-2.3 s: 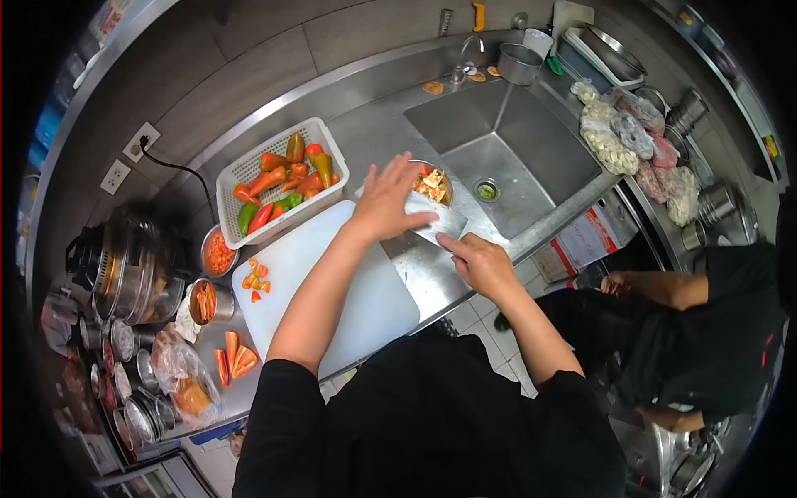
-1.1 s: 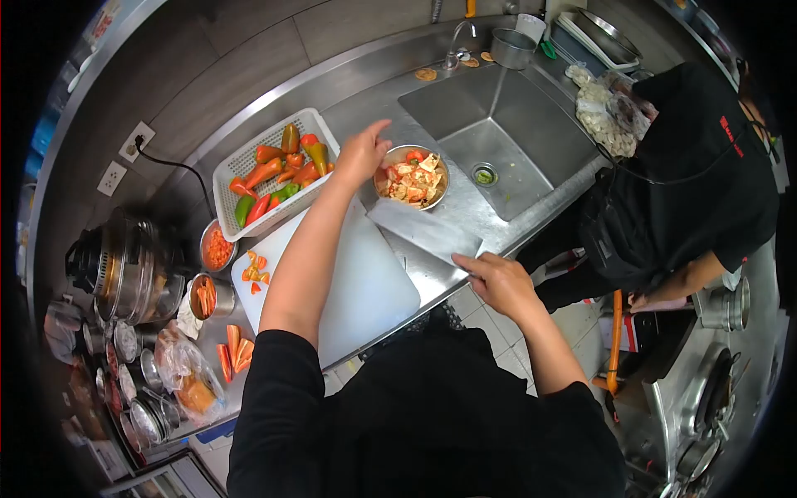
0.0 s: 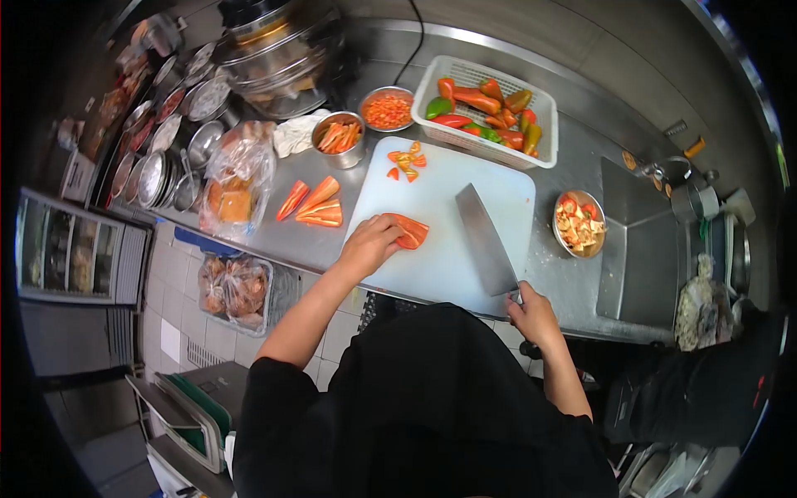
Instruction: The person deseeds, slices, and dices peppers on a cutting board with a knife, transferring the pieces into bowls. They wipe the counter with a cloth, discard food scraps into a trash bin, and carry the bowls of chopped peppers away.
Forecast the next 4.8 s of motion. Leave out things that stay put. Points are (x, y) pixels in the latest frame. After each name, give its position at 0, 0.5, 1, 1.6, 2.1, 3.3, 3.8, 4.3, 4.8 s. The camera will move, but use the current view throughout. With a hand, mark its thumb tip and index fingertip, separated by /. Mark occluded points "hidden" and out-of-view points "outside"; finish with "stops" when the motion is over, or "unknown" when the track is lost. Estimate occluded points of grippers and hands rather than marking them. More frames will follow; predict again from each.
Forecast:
large steel cleaver knife: (488, 245) (411, 226) (401, 214) (394, 210) (395, 210) (389, 212) stops
red pepper piece: (408, 230) (406, 237) (407, 237) (404, 237) (401, 238) (396, 243) (397, 243) (396, 243) (390, 244)
right hand: (510, 301)/(516, 291) (457, 267)/(462, 263) (441, 248)/(444, 244) (427, 245)/(435, 240) (427, 240)/(435, 233) (419, 246)/(428, 239) (420, 244)/(428, 236) (418, 250)/(425, 242) (417, 248)/(426, 243)

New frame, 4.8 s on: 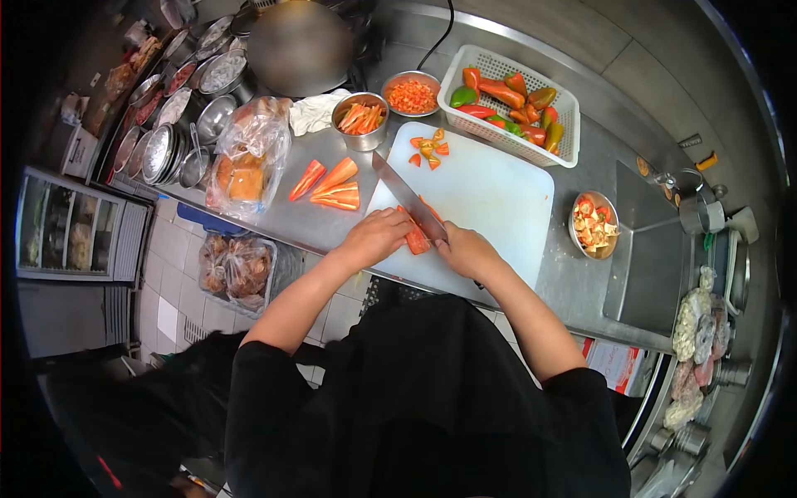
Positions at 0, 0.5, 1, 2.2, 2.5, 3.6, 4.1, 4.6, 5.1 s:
large steel cleaver knife: (413, 202) (409, 200) (408, 206) (409, 212) (408, 204) (406, 203) (415, 218) (420, 208) (408, 203)
red pepper piece: (415, 233) (420, 235) (419, 235) (418, 232) (419, 232) (416, 223) (438, 208) stops
wide ribbed orange-red pepper piece: (339, 197) (339, 197) (339, 197) (339, 197) (339, 197) (339, 197) (340, 196) (409, 232) (417, 236)
left hand: (403, 239)/(410, 227) (407, 238)/(411, 228) (407, 236)/(411, 227) (403, 229)/(406, 222) (403, 228)/(407, 221) (404, 228)/(409, 223) (338, 211)/(338, 197) (401, 247)/(411, 232) (404, 244)/(416, 230)

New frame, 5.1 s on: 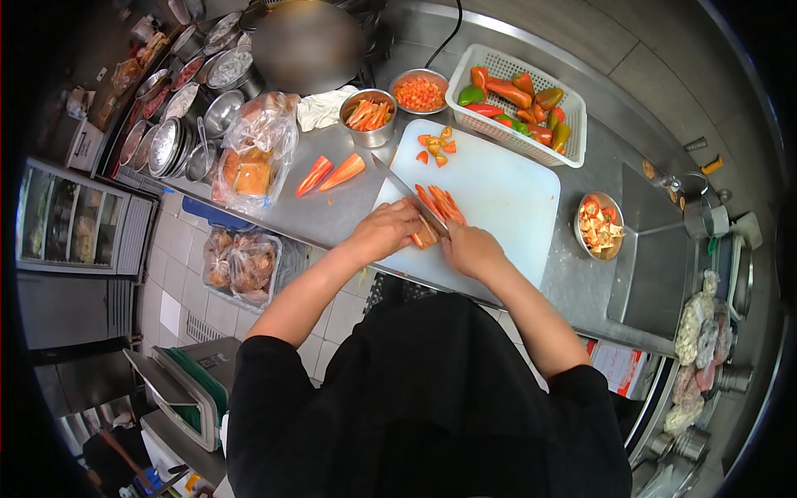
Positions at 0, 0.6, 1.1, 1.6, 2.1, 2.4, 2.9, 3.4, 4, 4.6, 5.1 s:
left hand: (411, 241)/(422, 226) (411, 239)/(421, 226) (409, 240)/(417, 227) (405, 241)/(413, 229) (406, 239)/(413, 228) (407, 238)/(413, 226) (405, 240)/(413, 227) (406, 240)/(414, 227) (404, 238)/(410, 225) stops
right hand: (449, 238)/(454, 232) (441, 240)/(447, 235) (446, 239)/(454, 233) (443, 238)/(450, 233) (440, 237)/(448, 231) (437, 236)/(446, 230) (437, 238)/(445, 235) (439, 233)/(447, 225) (433, 236)/(446, 229) (432, 243)/(444, 236) (435, 248)/(447, 241)

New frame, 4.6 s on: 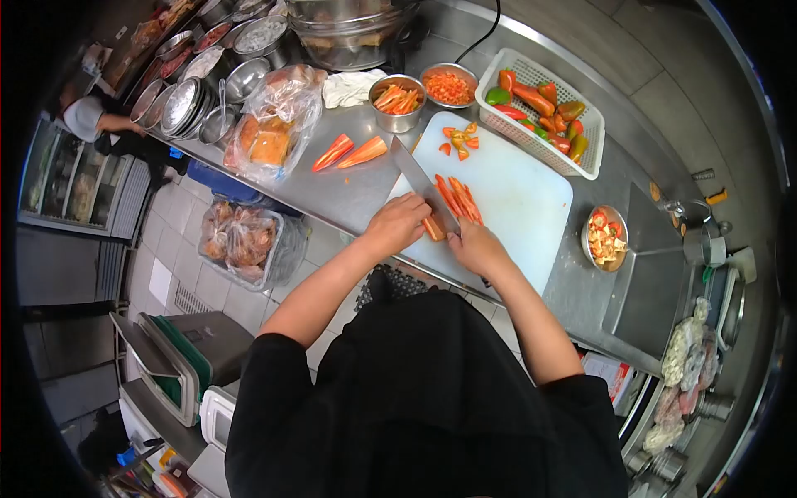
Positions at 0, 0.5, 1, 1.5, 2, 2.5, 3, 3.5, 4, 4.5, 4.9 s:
large steel cleaver knife: (426, 189) (428, 194) (424, 187) (420, 189) (430, 199) (428, 193) (432, 213) (443, 204) (431, 193) (433, 193) (426, 191)
wide ribbed orange-red pepper piece: (433, 225) (435, 226) (433, 226) (430, 228) (432, 228) (432, 229) (453, 204) (453, 204) hidden hidden hidden
orange pepper piece: (365, 152) (365, 152) (365, 152) (365, 152) (365, 152) (365, 152) (370, 150) (427, 219) (435, 225) stops
left hand: (421, 223)/(425, 214) (420, 220)/(424, 214) (421, 220)/(424, 213) (421, 218)/(422, 213) (422, 219)/(424, 213) (423, 221)/(425, 214) (367, 159)/(369, 150) (417, 230)/(423, 218) stops
right hand: (450, 233)/(460, 227) (454, 236)/(466, 231) (449, 224)/(460, 219) (446, 241)/(456, 235) (456, 242)/(467, 237) (454, 234)/(461, 230) (460, 253)/(468, 249) (466, 243)/(475, 239) (456, 232)/(464, 230) (457, 235)/(468, 233) (450, 233)/(461, 230)

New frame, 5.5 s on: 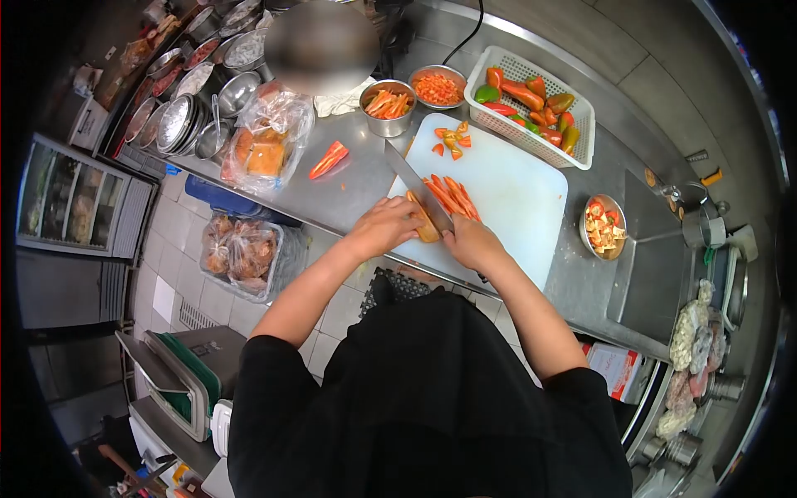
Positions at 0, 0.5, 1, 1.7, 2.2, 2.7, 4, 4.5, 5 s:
large steel cleaver knife: (421, 190) (419, 188) (422, 195) (418, 190) (421, 204) (415, 195) (433, 203) (434, 195) (425, 192)
orange pepper piece: (425, 224) (429, 222) (428, 224) (422, 220) (427, 222) (425, 224) (450, 201) (450, 201) hidden
narrow red pepper piece: (329, 159) (329, 159) (329, 159) (329, 159) (329, 159) (329, 159) (344, 151) (424, 212) (429, 217)
left hand: (414, 234)/(417, 223) (418, 229)/(420, 218) (417, 228)/(419, 217) (415, 224)/(416, 217) (415, 218)/(416, 213) (414, 218)/(417, 212) (339, 160)/(337, 152) (412, 228)/(420, 217) (418, 225)/(424, 216)
right hand: (444, 229)/(456, 226) (446, 221)/(458, 219) (445, 231)/(457, 227) (442, 229)/(452, 227) (454, 241)/(462, 237) (445, 234)/(454, 229) (458, 239)/(466, 234) (459, 236)/(469, 230) (453, 229)/(459, 226)

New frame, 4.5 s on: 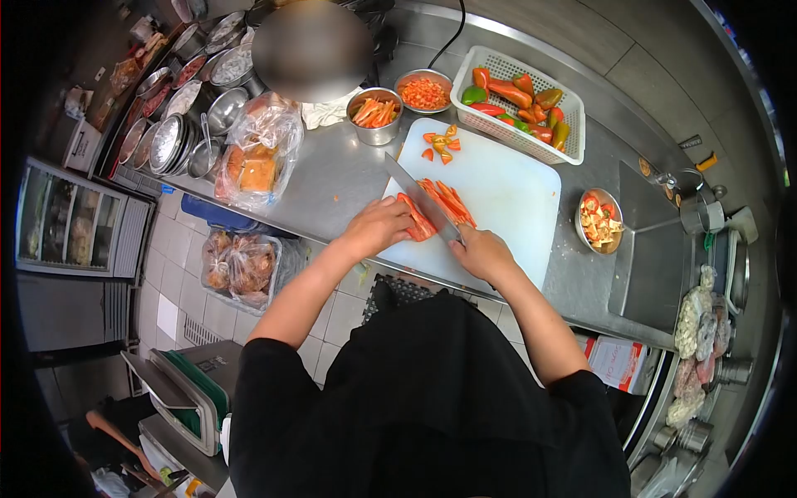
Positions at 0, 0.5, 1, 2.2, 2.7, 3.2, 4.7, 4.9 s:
large steel cleaver knife: (425, 202) (416, 199) (413, 200) (410, 196) (407, 196) stops
left hand: (405, 235)/(412, 225) (411, 232)/(417, 223) (408, 234)/(414, 225) (410, 234)/(412, 222) (410, 234)/(411, 223) (403, 234)/(404, 226) (402, 219)/(403, 213) (401, 220)/(403, 213)
right hand: (452, 241)/(462, 234) (446, 234)/(452, 231) (445, 240)/(452, 237) (438, 226)/(450, 220) (430, 233)/(441, 226) (430, 234)/(441, 232) (426, 229)/(438, 224) (429, 240)/(444, 236)

